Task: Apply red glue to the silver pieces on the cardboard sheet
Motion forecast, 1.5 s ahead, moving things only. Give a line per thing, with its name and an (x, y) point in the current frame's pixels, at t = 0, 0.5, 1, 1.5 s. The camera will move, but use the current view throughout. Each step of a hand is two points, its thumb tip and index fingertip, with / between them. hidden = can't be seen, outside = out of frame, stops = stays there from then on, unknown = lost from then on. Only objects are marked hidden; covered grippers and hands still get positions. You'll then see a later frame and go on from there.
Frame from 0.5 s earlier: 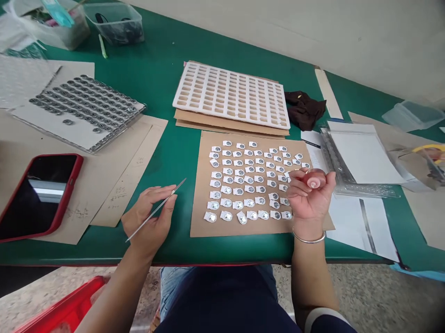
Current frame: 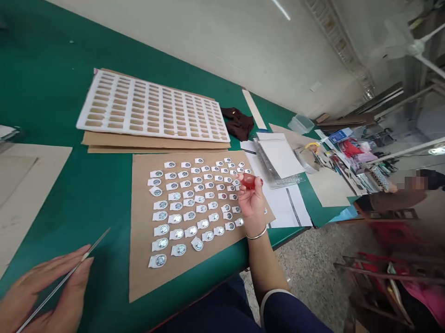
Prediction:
small red glue squeeze bottle: (248, 181) (247, 185) (244, 191) (220, 182)
thin metal pick tool: (56, 300) (50, 301) (89, 296) (132, 306)
right hand: (246, 179)/(239, 180) (245, 181)/(236, 183) (247, 184)/(235, 189) (221, 173)/(207, 177)

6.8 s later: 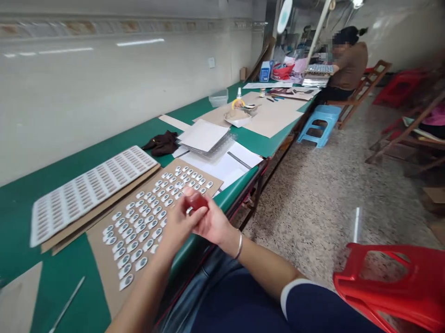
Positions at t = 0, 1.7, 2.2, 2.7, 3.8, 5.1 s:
small red glue squeeze bottle: (198, 201) (214, 164) (214, 164) (214, 164) (214, 164) (221, 157)
large clear bottle of red glue: hidden (259, 201) (285, 183) (259, 155) (226, 193) (182, 142)
yellow bottle cap: hidden (259, 192) (338, 149) (314, 155) (252, 162) (233, 146)
small glue nozzle tip: (188, 191) (211, 154) (211, 154) (211, 154) (211, 154) (217, 148)
right hand: (190, 197)/(176, 205) (251, 193)/(253, 193) (307, 149)/(304, 152) (297, 143)/(289, 152) (240, 165)/(236, 169) (206, 167)/(208, 161)

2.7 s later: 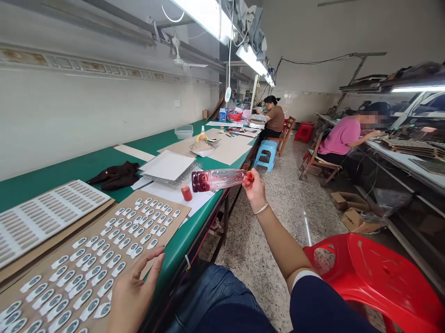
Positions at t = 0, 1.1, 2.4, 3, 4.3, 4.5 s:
small red glue squeeze bottle: (186, 192) (186, 192) (190, 185) (203, 193) (195, 190) (193, 190)
large clear bottle of red glue: (219, 180) (196, 212) (155, 173) (183, 173) stops
yellow bottle cap: (251, 178) (215, 186) (201, 177) stops
small glue nozzle tip: (184, 183) (184, 183) (187, 178) (202, 180) (193, 175) (191, 177)
left hand: (150, 260)/(148, 255) (196, 224)/(191, 205) (159, 176)/(144, 170) (173, 180)/(161, 172) (193, 197)/(188, 186) (190, 196)/(186, 188)
right hand: (240, 170)/(237, 177) (204, 188)/(202, 191) (177, 195)/(178, 189) (191, 200)/(189, 195) (190, 177)/(188, 172) (188, 172)/(187, 173)

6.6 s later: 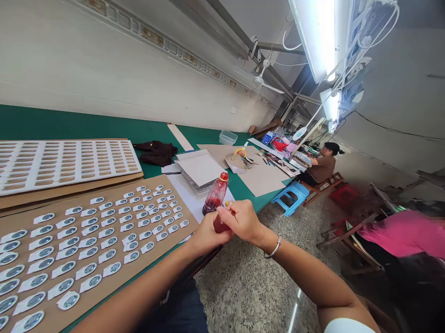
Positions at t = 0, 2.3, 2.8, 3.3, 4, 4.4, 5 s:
small red glue squeeze bottle: (220, 222) (180, 285) (181, 256) (193, 239) (197, 245) (185, 222) (221, 215)
small glue nozzle tip: hidden hidden hidden hidden (212, 213) (208, 228) (208, 227)
left hand: (219, 233)/(218, 227) outside/(189, 305) (177, 290)/(182, 267) (197, 262)/(192, 250) (201, 274)/(195, 262) (182, 227)/(179, 217) (218, 223)/(213, 209)

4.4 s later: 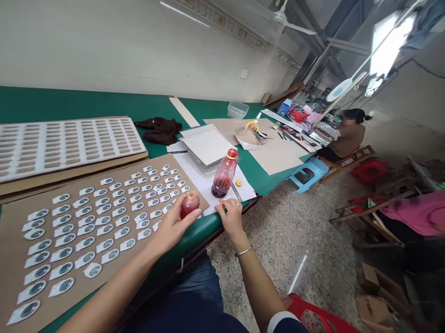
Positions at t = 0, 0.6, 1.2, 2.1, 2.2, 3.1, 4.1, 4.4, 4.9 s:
small red glue squeeze bottle: (190, 204) (229, 198) (255, 160) (261, 152) (260, 152) (256, 153) (259, 152) stops
left hand: (186, 211)/(183, 200) (226, 208)/(220, 191) (218, 186)/(202, 163) (218, 182)/(211, 163) stops
right hand: (203, 209)/(204, 206) (219, 218)/(224, 196) (237, 169)/(239, 154) (249, 161)/(242, 147) (249, 160)/(240, 148) (245, 154)/(240, 154) stops

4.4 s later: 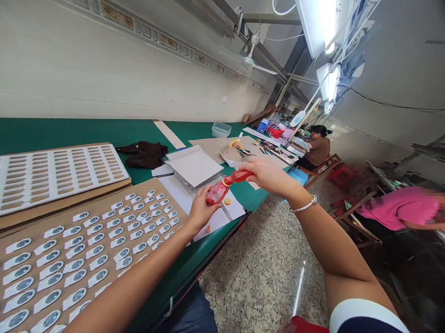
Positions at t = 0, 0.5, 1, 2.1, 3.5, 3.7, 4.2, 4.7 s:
small red glue squeeze bottle: (241, 175) (242, 176) (239, 181) (251, 185) (231, 204) (220, 204) (212, 202) (220, 216)
large clear bottle of red glue: (217, 191) (217, 192) (213, 192) (208, 190) hidden (142, 140) (155, 153) (253, 219)
left hand: (208, 206)/(202, 187) (208, 207)/(201, 188) (205, 206)/(197, 186) (200, 199)/(200, 178) unknown
right hand: (233, 179)/(225, 176) (231, 179)/(225, 177) (226, 191)/(219, 180) (242, 188)/(230, 184) (215, 213)/(219, 202) (201, 212)/(205, 203) (195, 213)/(201, 202) (231, 237)/(240, 204)

